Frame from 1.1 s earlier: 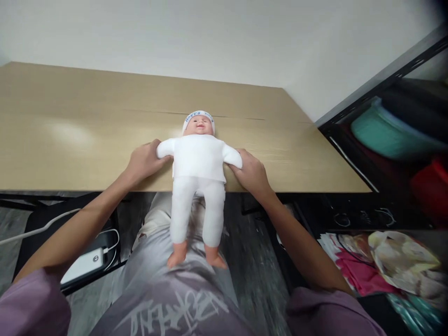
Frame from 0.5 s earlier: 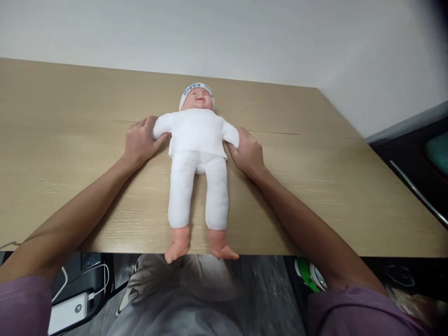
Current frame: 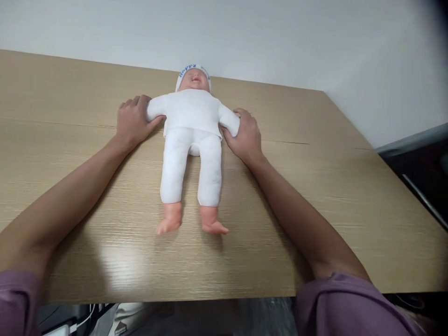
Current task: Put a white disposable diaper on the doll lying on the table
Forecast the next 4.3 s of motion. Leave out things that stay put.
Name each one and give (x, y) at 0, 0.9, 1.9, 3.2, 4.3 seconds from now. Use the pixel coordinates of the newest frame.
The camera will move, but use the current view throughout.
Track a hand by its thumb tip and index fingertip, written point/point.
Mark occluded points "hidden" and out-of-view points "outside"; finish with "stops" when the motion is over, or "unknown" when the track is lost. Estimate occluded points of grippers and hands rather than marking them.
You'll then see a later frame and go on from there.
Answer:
white disposable diaper: hidden hidden hidden (200, 290) outside
left hand: (166, 115)/(153, 111) (141, 128)/(135, 110) (126, 127)/(128, 121) (201, 280)/(188, 279) outside
right hand: (222, 127)/(233, 110) (237, 136)/(248, 119) (239, 142)/(252, 123) unknown

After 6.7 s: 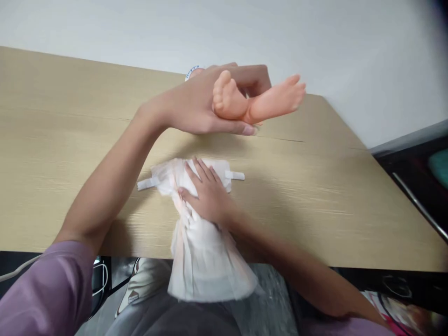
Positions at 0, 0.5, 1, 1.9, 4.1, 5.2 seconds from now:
baby doll in white outfit: (242, 105) (241, 99) (233, 107) (200, 116) (196, 107) (196, 107)
white disposable diaper: (199, 227) hidden hidden (197, 163) (197, 134) (193, 157)
left hand: (250, 127)/(253, 110) (244, 130)/(252, 112) (241, 136)/(251, 117) (167, 171)/(181, 162) (187, 112)/(179, 119) (227, 149)/(221, 134)

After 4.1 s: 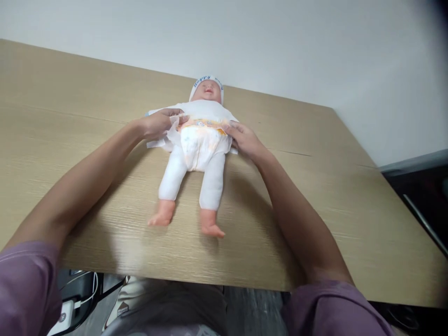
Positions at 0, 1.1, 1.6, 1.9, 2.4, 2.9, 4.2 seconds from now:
white disposable diaper: (201, 143) (195, 165) (195, 168) (193, 167) (193, 167) (199, 157) (191, 165)
left hand: (193, 119)/(183, 125) (232, 161)/(226, 145) (224, 162)/(226, 143) (224, 161)/(225, 142) (221, 159)/(228, 131) (203, 129)/(206, 116) (164, 129)/(151, 139)
right hand: (221, 125)/(217, 131) (233, 162)/(238, 162) (239, 160)/(245, 171) (231, 141)/(241, 154) (220, 144)/(221, 143) (220, 165)/(213, 137) (170, 147)/(166, 127)

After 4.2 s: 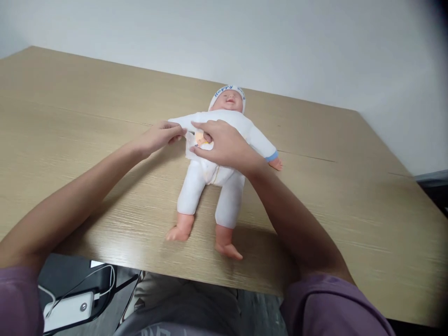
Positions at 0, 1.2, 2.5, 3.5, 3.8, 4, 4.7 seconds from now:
white disposable diaper: (212, 166) (215, 163) (221, 159) (226, 159) (226, 161) stops
left hand: (187, 130)/(173, 139) (213, 137)/(210, 132) (221, 141)/(210, 130) (218, 183)/(202, 184) (216, 184)/(209, 180) (216, 183)/(208, 181) (213, 180)/(193, 172)
right hand: (191, 147)/(188, 128) (211, 132)/(205, 116) (233, 136)/(227, 127) (227, 187)/(226, 190) (226, 192)/(223, 186) (225, 193)/(224, 186) (233, 186)/(248, 179)

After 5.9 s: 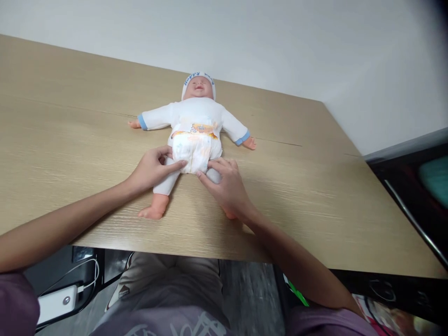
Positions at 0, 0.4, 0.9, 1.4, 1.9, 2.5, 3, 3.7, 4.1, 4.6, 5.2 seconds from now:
left hand: (189, 163)/(181, 161) (191, 166)/(187, 161) (183, 147)/(181, 158) (183, 147)/(181, 156) (178, 142)/(165, 159) (174, 141)/(164, 157) (175, 145)/(170, 160) (175, 150)/(169, 138) (165, 147)/(160, 159) (149, 137)/(145, 126) (171, 127)/(161, 107)
right hand: (197, 171)/(202, 174) (197, 172)/(205, 173) (203, 162)/(203, 165) (206, 161)/(217, 172) (216, 152)/(221, 168) (216, 154)/(218, 168) (211, 162)/(214, 169) (218, 159)/(219, 151) (225, 156)/(226, 163) (236, 151)/(239, 149) (225, 134)/(235, 119)

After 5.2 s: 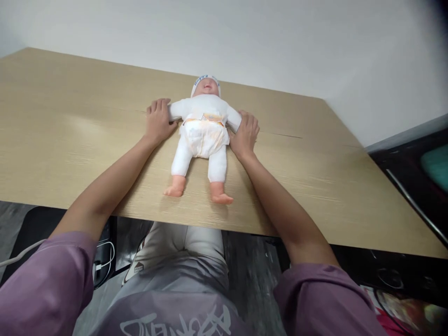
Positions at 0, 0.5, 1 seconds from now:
baby doll in white outfit: (204, 113) (205, 113) (205, 129)
white disposable diaper: (204, 135) (205, 139) (205, 156)
left hand: (181, 121)/(172, 103) (187, 119)/(178, 108) (178, 133)/(172, 122)
right hand: (230, 127)/(239, 113) (231, 123)/(234, 119) (232, 136)/(234, 130)

